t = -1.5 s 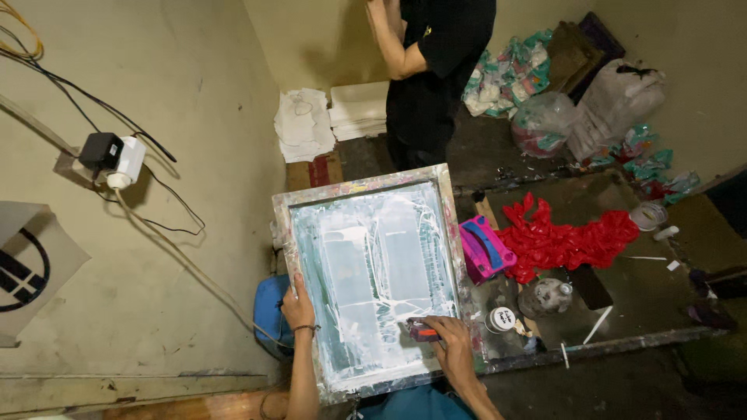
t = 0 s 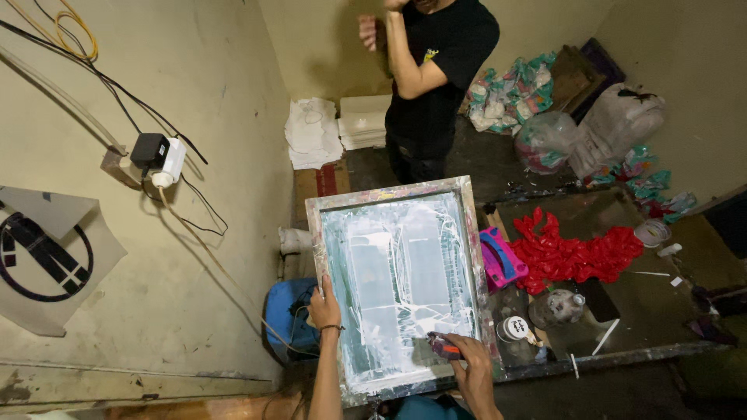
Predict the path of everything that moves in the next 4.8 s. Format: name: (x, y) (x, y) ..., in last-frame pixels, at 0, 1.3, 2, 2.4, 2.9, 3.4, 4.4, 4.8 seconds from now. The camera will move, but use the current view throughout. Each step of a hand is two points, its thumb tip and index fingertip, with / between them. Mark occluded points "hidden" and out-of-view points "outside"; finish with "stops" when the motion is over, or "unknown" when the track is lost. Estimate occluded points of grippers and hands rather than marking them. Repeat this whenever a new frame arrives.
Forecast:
paint-stained screen printing frame: (400, 289) (393, 290) (397, 276) (399, 274) (398, 278) stops
small red-handled squeegee: (448, 348) (452, 349) (444, 364) (446, 357) (443, 357) (430, 338) (434, 316) (441, 335)
right hand: (452, 360)/(445, 337) (453, 361)/(448, 339) (449, 379)/(444, 357) (447, 374)/(443, 349) (447, 370)/(439, 349) (435, 340)/(427, 337) (442, 323)/(430, 309) (443, 342)/(429, 328)

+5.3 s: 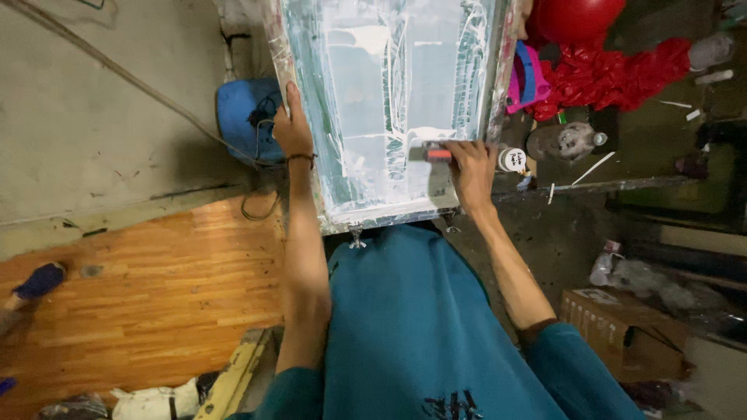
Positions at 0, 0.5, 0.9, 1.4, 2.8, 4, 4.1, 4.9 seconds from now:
small red-handled squeegee: (448, 153) (433, 132) (445, 40) (417, 67) (388, 62) (361, 103) (364, 128) (431, 197)
left hand: (292, 86)/(300, 97) (292, 87)/(300, 101) (290, 90)/(292, 91) (290, 88)/(303, 120) (286, 91)/(299, 105) (300, 81)/(310, 111) (297, 80)/(307, 109) (282, 90)/(290, 98)
right hand: (452, 161)/(441, 146) (437, 139)/(428, 130) (448, 44)/(434, 36) (407, 62)/(404, 60) (393, 85)/(389, 62) (357, 98)/(353, 100) (357, 128)/(351, 127) (431, 210)/(433, 190)

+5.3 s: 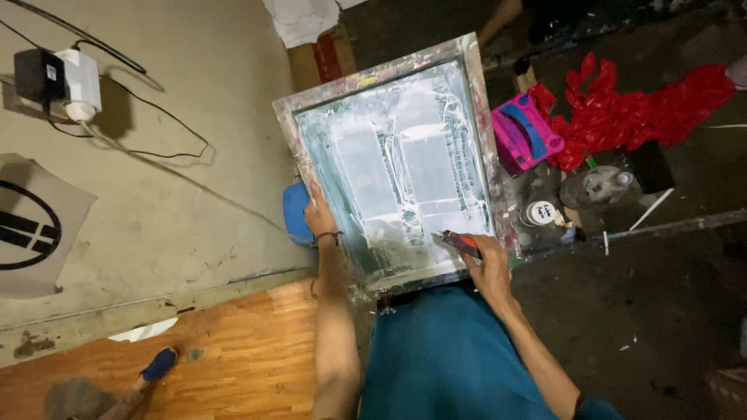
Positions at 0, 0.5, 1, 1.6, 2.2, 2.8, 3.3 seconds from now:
small red-handled squeegee: (461, 244) (466, 228) (458, 213) (469, 156) (429, 116) (439, 204) (442, 208)
right hand: (462, 255)/(461, 238) (466, 236)/(466, 221) (456, 223)/(456, 209) (459, 172)/(467, 162) (436, 133)/(433, 116) (434, 203)/(425, 200) (436, 206)/(428, 200)

